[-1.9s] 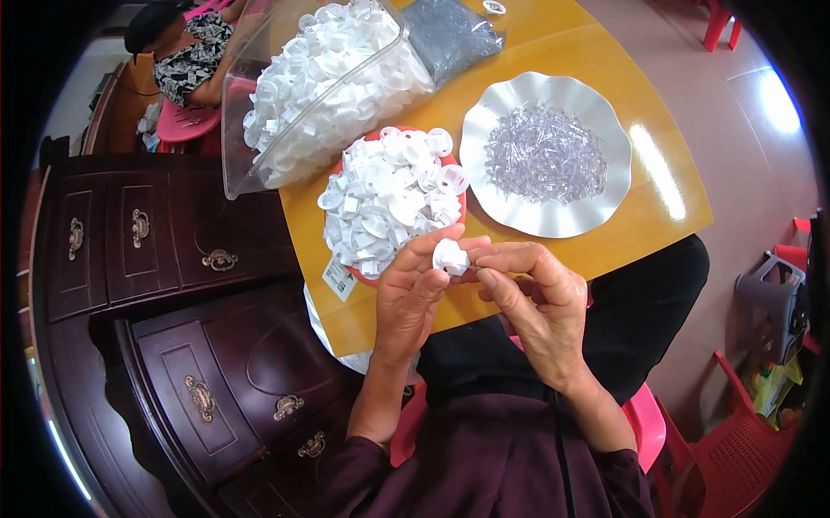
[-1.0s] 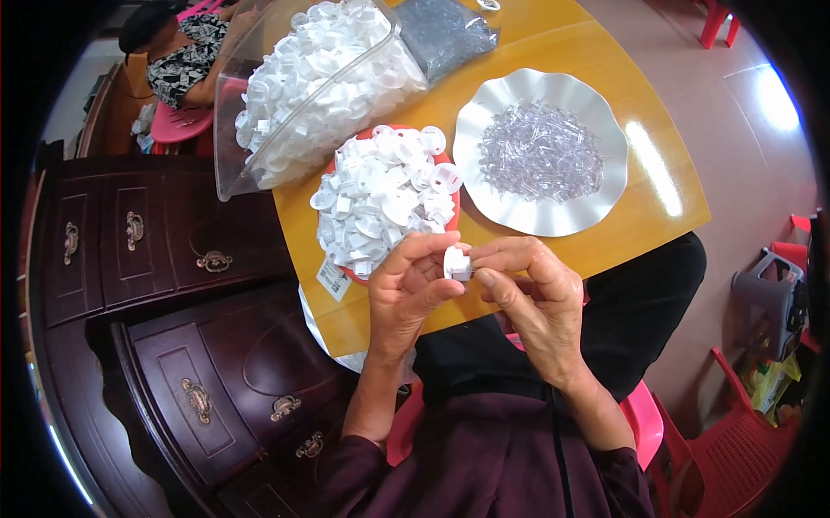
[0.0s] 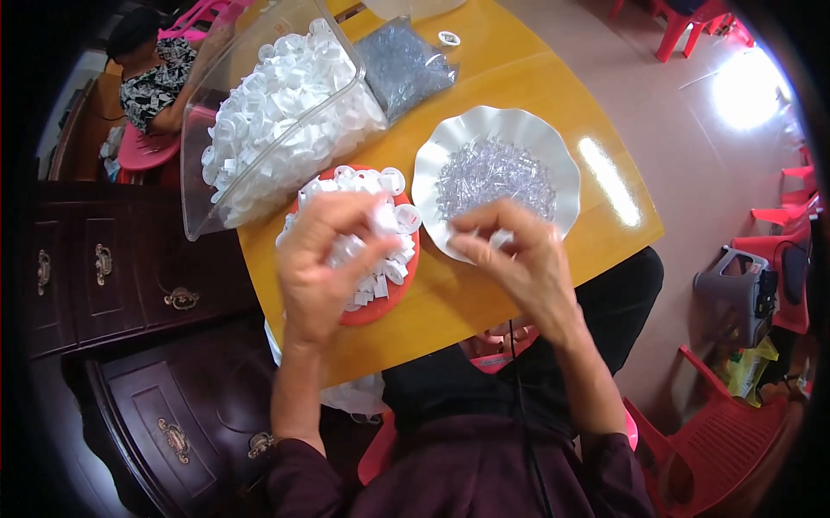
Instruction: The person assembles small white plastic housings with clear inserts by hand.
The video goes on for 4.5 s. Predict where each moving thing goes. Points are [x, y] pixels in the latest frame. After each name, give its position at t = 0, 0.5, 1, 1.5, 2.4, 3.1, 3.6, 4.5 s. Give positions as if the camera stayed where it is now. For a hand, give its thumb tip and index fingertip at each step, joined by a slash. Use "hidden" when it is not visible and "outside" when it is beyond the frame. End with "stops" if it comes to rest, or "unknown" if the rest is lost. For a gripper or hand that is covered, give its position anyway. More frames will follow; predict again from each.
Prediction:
clear insert with wire legs: hidden hidden hidden [481, 178] [470, 236] [459, 276] [467, 280] [466, 287]
left hand: [387, 241]/[374, 194] [271, 150]/[255, 117] [371, 225]/[373, 202] [462, 219]/[462, 193] [463, 254]/[457, 207] [413, 257]/[409, 215] [371, 211]/[358, 190] [447, 301]/[434, 281]
right hand: [458, 244]/[464, 233] [486, 189]/[486, 179] [492, 192]/[494, 183] [497, 175]/[491, 182] [486, 239]/[473, 240] [472, 284]/[477, 280] [477, 288]/[481, 286] [473, 295]/[476, 287]

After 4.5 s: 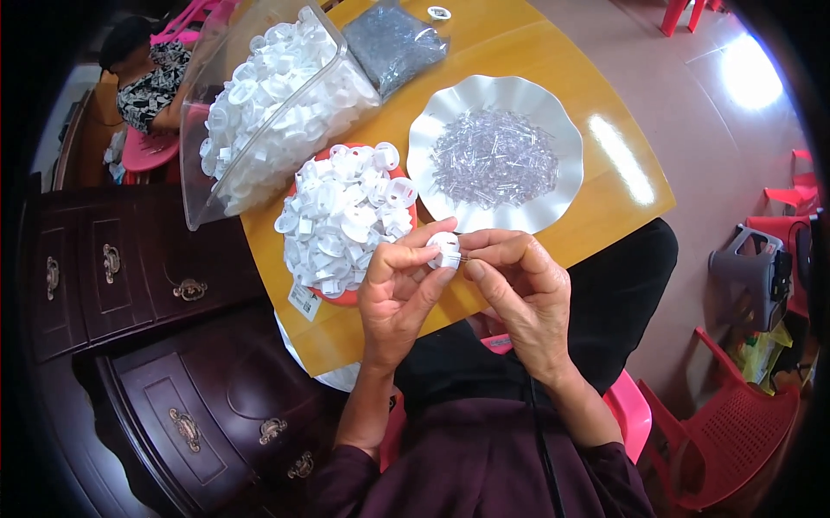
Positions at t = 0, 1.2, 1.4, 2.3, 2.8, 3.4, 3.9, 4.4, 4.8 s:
white plastic housing: [444, 250] [450, 260] [456, 265] [465, 266] [211, 91] hidden hidden hidden hidden
clear insert with wire legs: hidden hidden hidden hidden hidden [497, 187] [444, 255] [447, 270] [492, 254]
left hand: [446, 274]/[431, 254] [450, 287]/[432, 240] [457, 294]/[444, 252] [462, 286]/[454, 258] [213, 94]/[192, 71] [398, 227]/[398, 200] [437, 264]/[435, 254] [426, 265]/[428, 262] [417, 209]/[406, 172]
right hand: [472, 267]/[475, 259] [478, 269]/[481, 262] [474, 274]/[480, 266] [487, 268]/[487, 264] [508, 177]/[501, 167] [511, 196]/[513, 187] [459, 266]/[460, 250] [467, 282]/[464, 266] [501, 263]/[512, 254]

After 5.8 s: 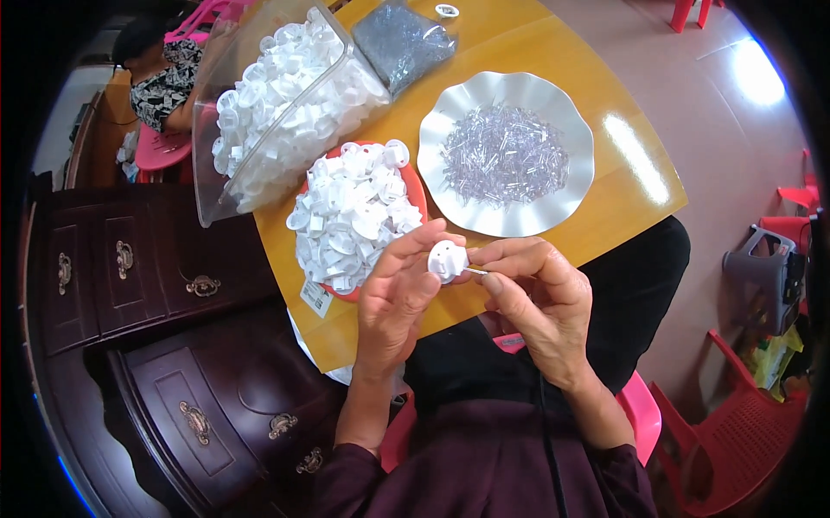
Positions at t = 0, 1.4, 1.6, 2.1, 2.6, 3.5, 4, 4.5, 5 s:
white plastic housing: [447, 260] [463, 269] [463, 271] [473, 274] [483, 280] [211, 114] hidden hidden hidden
clear insert with wire legs: hidden hidden hidden hidden hidden hidden hidden [536, 176] [507, 198]
left hand: [433, 278]/[435, 224] [436, 264]/[464, 238] [442, 266]/[467, 242] [460, 275]/[472, 246] [481, 302]/[476, 253] [228, 123]/[201, 101] [389, 192]/[375, 150] [476, 220]/[476, 189] [491, 226]/[487, 195]
right hand: [484, 282]/[490, 273] [486, 295]/[497, 283] [489, 294]/[497, 284] [491, 290]/[498, 280] [507, 280]/[508, 281] [560, 198]/[573, 182] [553, 188]/[561, 181] [549, 187]/[553, 180] [524, 197]/[516, 198]

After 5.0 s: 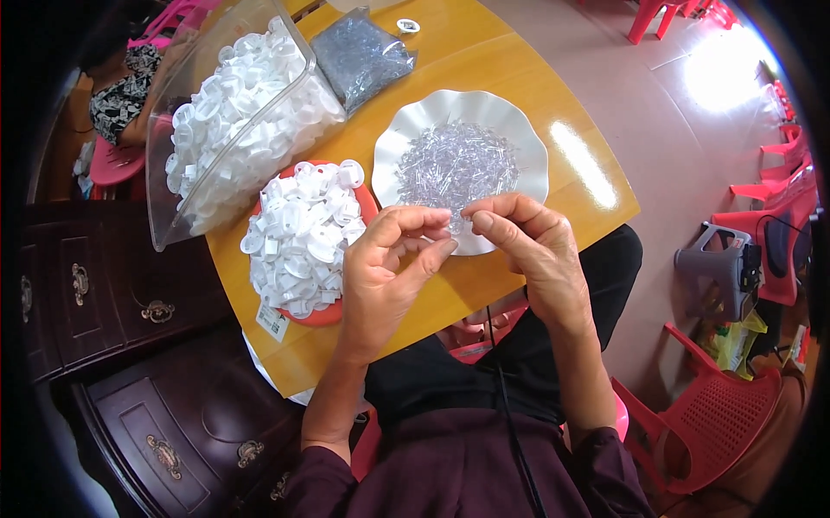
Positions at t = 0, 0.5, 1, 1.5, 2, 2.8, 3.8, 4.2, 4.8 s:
white plastic housing: hidden hidden hidden [273, 224] [398, 288] [420, 283] [431, 293] [436, 299] [167, 133]
clear insert with wire legs: [463, 216] [435, 262] [439, 266] [429, 273] [433, 292] [441, 292] hidden hidden hidden
left hand: [447, 245]/[443, 214] [419, 270]/[414, 265] [291, 241]/[297, 200] [283, 245]/[273, 205] [375, 300]/[391, 255] [405, 297]/[414, 253] [428, 315]/[425, 268] [434, 324]/[434, 281] [179, 142]/[160, 113]
right hand: [480, 215]/[471, 216] [448, 268]/[450, 258] [452, 270]/[455, 269] [443, 276]/[448, 275] [443, 302]/[448, 290] [448, 300]/[455, 288] [453, 301]/[458, 294] [449, 308]/[456, 304] [470, 260]/[473, 231]

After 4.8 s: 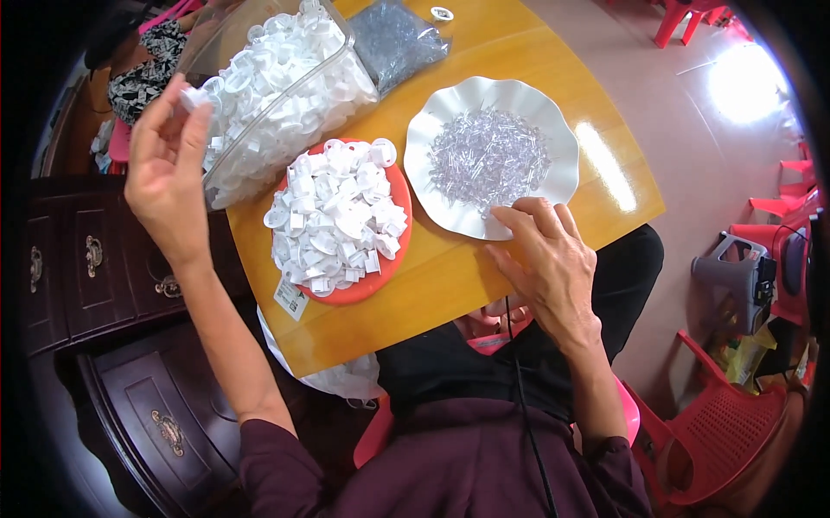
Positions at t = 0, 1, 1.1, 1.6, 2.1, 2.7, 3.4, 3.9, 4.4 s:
clear insert with wire legs: hidden [483, 236] [485, 234] [470, 249] [447, 278] [453, 272] [444, 270] [454, 267] [455, 267]
left hand: [209, 109]/[191, 80] [344, 225]/[345, 200] [349, 225]/[351, 202] [438, 274]/[441, 245] [434, 283]/[431, 279] [339, 211]/[333, 196] [407, 264]/[407, 257] [426, 267]/[422, 269] [424, 268]/[416, 272]
right hand: [498, 246]/[503, 217] [493, 244]/[499, 237] [495, 242]/[501, 236] [490, 247]/[484, 250] [455, 287]/[461, 275] [464, 279]/[469, 276] [459, 278]/[461, 271] [464, 273]/[468, 264] [460, 277]/[469, 265]

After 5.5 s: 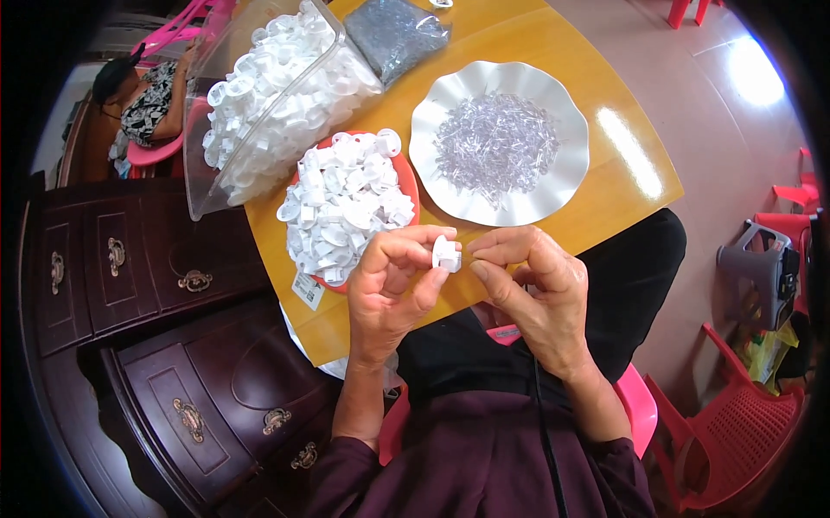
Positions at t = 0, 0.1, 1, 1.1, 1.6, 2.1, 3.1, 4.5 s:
white plastic housing: [446, 254] [447, 255] [447, 257] [446, 259] [451, 263] [459, 275] [206, 116] hidden
left hand: [443, 275]/[429, 258] [443, 275]/[426, 251] [435, 275]/[432, 239] [436, 276]/[432, 240] [443, 289]/[430, 244] [456, 302]/[447, 265] [215, 123]/[198, 110] [438, 269]/[428, 256]
right hand: [477, 270]/[487, 261] [477, 271]/[485, 260] [475, 272]/[485, 264] [475, 271]/[485, 263] [475, 273]/[484, 263] [477, 282]/[485, 277] [505, 234]/[502, 213] [463, 285]/[470, 270]

